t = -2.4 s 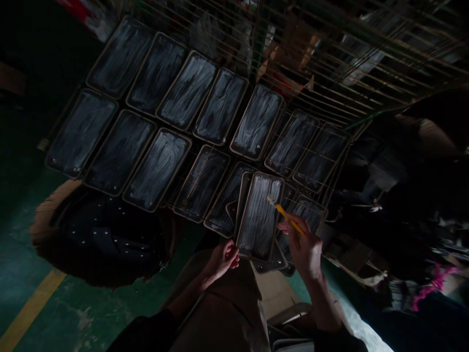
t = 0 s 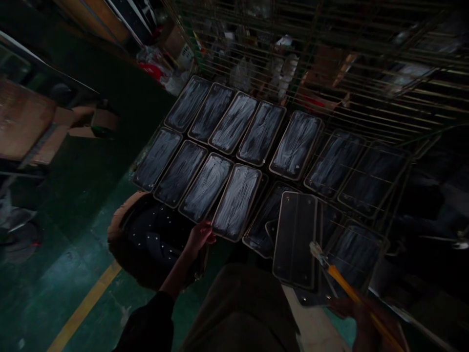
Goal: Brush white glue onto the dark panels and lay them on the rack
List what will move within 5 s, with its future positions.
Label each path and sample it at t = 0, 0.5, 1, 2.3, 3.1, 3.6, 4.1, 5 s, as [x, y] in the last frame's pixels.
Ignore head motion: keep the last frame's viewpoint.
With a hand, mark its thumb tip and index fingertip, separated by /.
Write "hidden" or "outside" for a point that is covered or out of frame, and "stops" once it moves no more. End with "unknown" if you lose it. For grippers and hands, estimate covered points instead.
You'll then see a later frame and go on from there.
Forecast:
yellow-handled glue brush: [348, 289] [332, 266] [338, 248] [326, 253] [308, 304] [305, 214] [303, 220] [307, 267]
left hand: [214, 226]/[212, 225] [212, 224]/[211, 222] [212, 227]/[209, 226] [282, 270]/[276, 272] [283, 269]/[277, 273] [281, 269]/[277, 274] stops
right hand: [354, 304]/[351, 294] [336, 281]/[333, 267] [342, 260]/[337, 247] [332, 271]/[322, 258] [312, 314]/[302, 302] [307, 221]/[299, 213] [308, 231]/[300, 221] [315, 277]/[307, 267]

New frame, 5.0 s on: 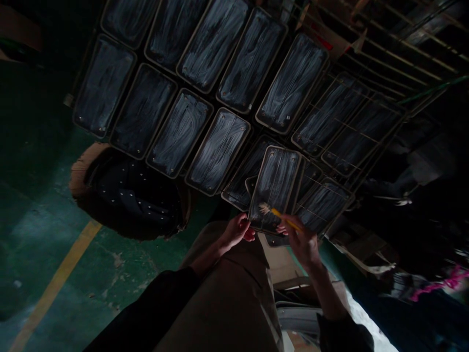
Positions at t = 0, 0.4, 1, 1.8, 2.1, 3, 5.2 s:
yellow-handled glue brush: [281, 217] [272, 222] [291, 241] [309, 175] [285, 195] [297, 167] hidden
dark rounded rectangular panel: [274, 189] [276, 189] [276, 188] [276, 191] [275, 190] [274, 190] [325, 109]
left hand: [255, 220]/[250, 223] [255, 220]/[250, 224] [256, 221]/[250, 224] [256, 218]/[251, 221] [256, 219]/[251, 222] [256, 219]/[251, 221] [310, 132]/[303, 129]
right hand: [287, 225]/[281, 217] [273, 232]/[268, 223] [294, 252]/[291, 242] [308, 185]/[307, 177] [285, 205]/[282, 196] [299, 171]/[296, 165] unknown

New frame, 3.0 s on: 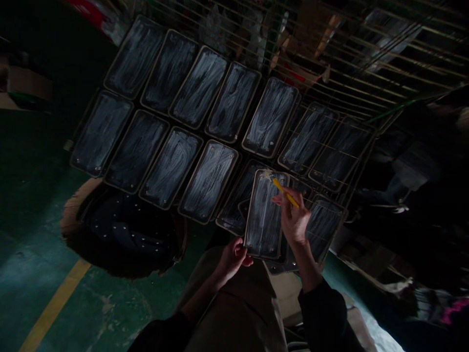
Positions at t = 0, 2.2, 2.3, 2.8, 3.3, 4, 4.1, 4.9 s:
yellow-handled glue brush: [283, 191] hidden hidden outside outside outside outside outside
dark rounded rectangular panel: [267, 213] [300, 134] stops
left hand: [251, 246]/[247, 249] [292, 155]/[286, 153] [292, 156]/[286, 153] unknown

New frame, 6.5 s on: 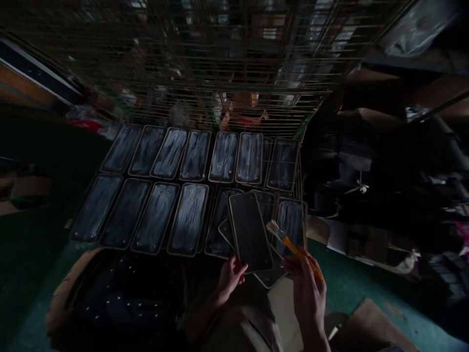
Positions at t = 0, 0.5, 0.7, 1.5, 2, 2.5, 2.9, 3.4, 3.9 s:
yellow-handled glue brush: [293, 248] [263, 215] [255, 205] [252, 204] [264, 259] [246, 205] [254, 256] [237, 211] [239, 228]
right hand: [307, 261]/[303, 252] [267, 224]/[262, 216] [260, 214]/[252, 208] [258, 212]/[250, 207] [276, 269]/[263, 265] [251, 212]/[245, 207] [262, 263]/[252, 260] [243, 218]/[236, 214] [243, 232]/[238, 228]

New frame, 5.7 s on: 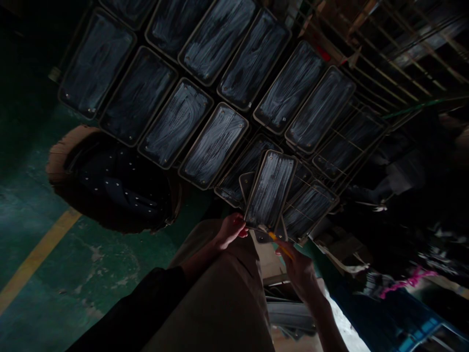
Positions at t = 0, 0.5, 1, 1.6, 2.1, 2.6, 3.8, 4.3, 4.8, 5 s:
yellow-handled glue brush: [277, 242] [291, 206] [292, 172] [281, 207] [270, 210] [282, 230] hidden hidden hidden [331, 239]
dark rounded rectangular panel: [270, 191] [269, 193] [269, 193] [269, 193] [270, 192] [270, 191] [335, 221] [355, 137] [348, 135] [348, 135]
left hand: [248, 222]/[246, 223] [250, 221]/[247, 222] [250, 221]/[247, 222] [251, 219]/[247, 221] [251, 221]/[248, 222] [251, 222]/[248, 223] [331, 240]/[326, 217] [348, 158]/[340, 147] [314, 171]/[308, 167] [261, 199]/[255, 197]
right hand: [282, 250]/[276, 241] [297, 213]/[292, 204] [292, 180]/[288, 172] [286, 221]/[277, 210] [274, 222]/[266, 213] [284, 242]/[279, 231] unknown

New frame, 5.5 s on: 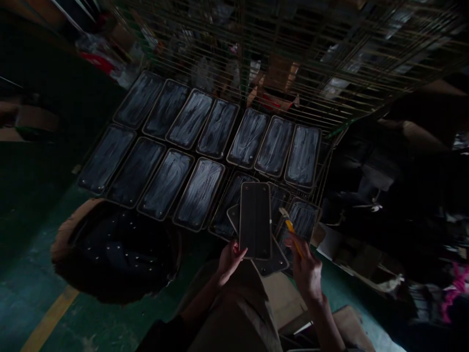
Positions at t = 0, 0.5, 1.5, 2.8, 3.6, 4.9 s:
yellow-handled glue brush: [292, 232] [311, 241] outside outside [332, 320] outside
dark rounded rectangular panel: [256, 221] [261, 230] outside outside outside outside
dark rounded rectangular panel: [257, 240] [257, 240] [257, 240] [257, 240] [255, 243] outside
left hand: [247, 248]/[240, 249] [252, 260]/[251, 257] outside outside [235, 346]/[228, 328] outside
right hand: [295, 248]/[290, 234] [284, 241]/[288, 239] outside outside [298, 301]/[306, 294] outside

